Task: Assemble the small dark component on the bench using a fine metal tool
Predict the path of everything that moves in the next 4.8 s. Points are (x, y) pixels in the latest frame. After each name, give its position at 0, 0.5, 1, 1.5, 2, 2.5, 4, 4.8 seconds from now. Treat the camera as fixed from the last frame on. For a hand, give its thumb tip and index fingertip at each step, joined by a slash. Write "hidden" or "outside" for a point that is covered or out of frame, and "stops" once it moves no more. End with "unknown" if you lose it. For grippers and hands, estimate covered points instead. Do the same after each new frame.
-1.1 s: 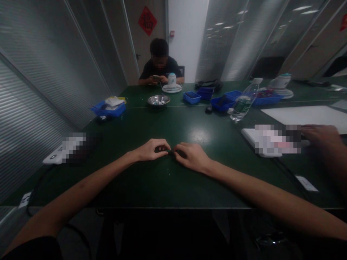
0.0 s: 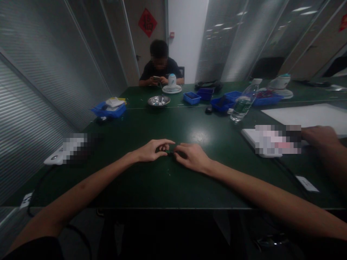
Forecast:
small dark component: (168, 152) (167, 151) (167, 162) (131, 128) (127, 127) stops
fine metal tool: (173, 152) (172, 152) (178, 140) (176, 142) (176, 143) stops
left hand: (167, 155)/(175, 144) (166, 152)/(174, 142) (165, 164)/(169, 163) (133, 130)/(134, 127) (124, 128)/(126, 126) (122, 128)/(124, 127) (125, 126)/(126, 124) (126, 128)/(126, 125)
right hand: (177, 155)/(174, 154) (176, 155)/(173, 153) (182, 143)/(179, 143) (181, 145)/(178, 145) (180, 146)/(177, 146) (180, 147)/(177, 146) stops

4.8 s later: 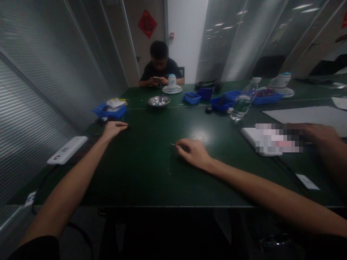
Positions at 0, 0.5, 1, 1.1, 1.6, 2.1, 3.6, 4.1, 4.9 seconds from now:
small dark component: (128, 128) (128, 128) (128, 128) (128, 128) (128, 128) (128, 128) (169, 151) (170, 151) (167, 149)
fine metal tool: (174, 144) (174, 145) (174, 145) (174, 145) (174, 145) (174, 145) (174, 151) (174, 151) (178, 139)
left hand: (127, 128)/(126, 125) (127, 129)/(126, 125) (128, 129)/(127, 125) (128, 129)/(127, 125) (127, 129)/(126, 126) (128, 129)/(127, 127) (167, 152)/(171, 151) (168, 154)/(174, 148) (166, 151)/(169, 149)
right hand: (179, 148)/(176, 147) (178, 148)/(176, 147) (179, 148)/(176, 147) (179, 148)/(176, 147) (178, 149)/(176, 147) (178, 149)/(176, 147) (177, 154)/(174, 153) (176, 154)/(172, 152) (181, 142)/(180, 143)

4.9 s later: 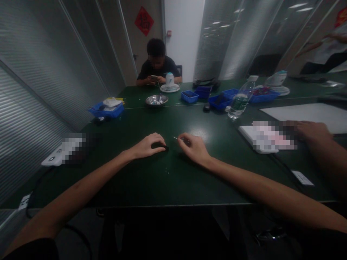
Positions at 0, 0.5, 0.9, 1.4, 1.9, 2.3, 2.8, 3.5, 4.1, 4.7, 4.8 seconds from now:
small dark component: (165, 148) (142, 129) (126, 125) (126, 126) (126, 126) (126, 126) (126, 126) (126, 126) (126, 127) (166, 148) (167, 150)
fine metal tool: (176, 138) (174, 140) (174, 140) (174, 141) (173, 142) (173, 142) (173, 143) (173, 143) (172, 144) (172, 147) (172, 148)
left hand: (165, 151)/(167, 148) (143, 132)/(145, 129) (123, 127)/(126, 124) (121, 127)/(123, 127) (122, 122)/(122, 121) (124, 124)/(124, 122) (125, 126)/(125, 124) (126, 127)/(126, 126) (128, 126)/(127, 126) (164, 150)/(165, 147) (168, 154)/(168, 150)
right hand: (179, 141)/(178, 142) (178, 143)/(177, 143) (178, 143)/(177, 144) (177, 144)/(176, 145) (177, 145)/(176, 145) (177, 145)/(175, 145) (177, 146)/(175, 145) (177, 146)/(176, 146) (177, 147)/(175, 146) (176, 150)/(174, 149) (177, 151)/(175, 150)

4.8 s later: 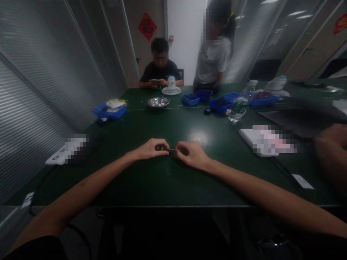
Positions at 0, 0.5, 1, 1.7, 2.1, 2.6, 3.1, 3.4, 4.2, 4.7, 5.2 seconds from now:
small dark component: (168, 151) (167, 152) (169, 153) (168, 151) (165, 156) (142, 132) (131, 128) (131, 128) (131, 128) (131, 128) (156, 141)
left hand: (169, 155)/(169, 151) (167, 154)/(168, 151) (168, 154)/(170, 151) (168, 152)/(172, 145) (163, 157)/(167, 155) (142, 134)/(145, 131) (127, 128)/(129, 126) (127, 128)/(128, 127) (131, 128)/(132, 126) (133, 129)/(132, 127) (155, 143)/(157, 140)

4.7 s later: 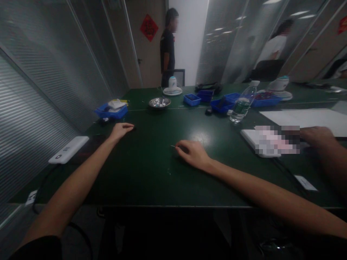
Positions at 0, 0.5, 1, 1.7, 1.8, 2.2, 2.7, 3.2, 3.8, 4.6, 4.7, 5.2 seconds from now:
small dark component: (133, 128) (157, 141) (167, 150) (168, 150) (168, 150) (168, 150) (169, 151) (171, 151) (139, 129) (135, 128) stops
fine metal tool: (174, 146) (174, 146) (173, 150) (172, 150) (172, 150) (172, 150) (173, 151) (174, 144) (176, 137) (174, 139) stops
left hand: (134, 129)/(134, 127) (156, 143)/(158, 140) (166, 151)/(170, 149) (167, 149)/(171, 150) (167, 149)/(171, 151) (167, 150)/(171, 151) (169, 153)/(174, 145) (170, 154)/(175, 144) (143, 131)/(145, 128) (158, 152)/(158, 151) (157, 147)/(158, 147) (135, 126)/(134, 123)
right hand: (178, 149)/(176, 149) (178, 150)/(176, 149) (177, 153)/(175, 152) (176, 154)/(173, 152) (176, 155)/(173, 152) (175, 155)/(173, 152) (175, 155)/(173, 151) (175, 152)/(173, 149) (180, 145)/(179, 139) stops

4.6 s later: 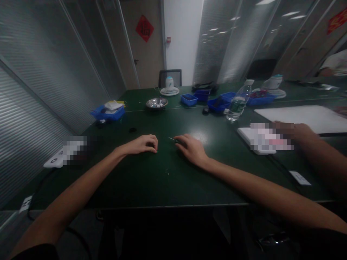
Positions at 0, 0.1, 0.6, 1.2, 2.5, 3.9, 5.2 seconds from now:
small dark component: (132, 130) (132, 130) (132, 130) (132, 130) (132, 130) (167, 149) (129, 129)
fine metal tool: (172, 139) (172, 139) (171, 141) (170, 142) (170, 145) stops
left hand: (156, 152)/(156, 151) (155, 148)/(156, 147) (132, 127)/(132, 124) (132, 127)/(131, 125) (134, 130)/(133, 127) (164, 149)/(167, 148) (130, 132)/(130, 128)
right hand: (178, 145)/(175, 139) (178, 145)/(175, 139) (177, 146)/(176, 142) (177, 148)/(175, 143) (177, 150)/(175, 144) stops

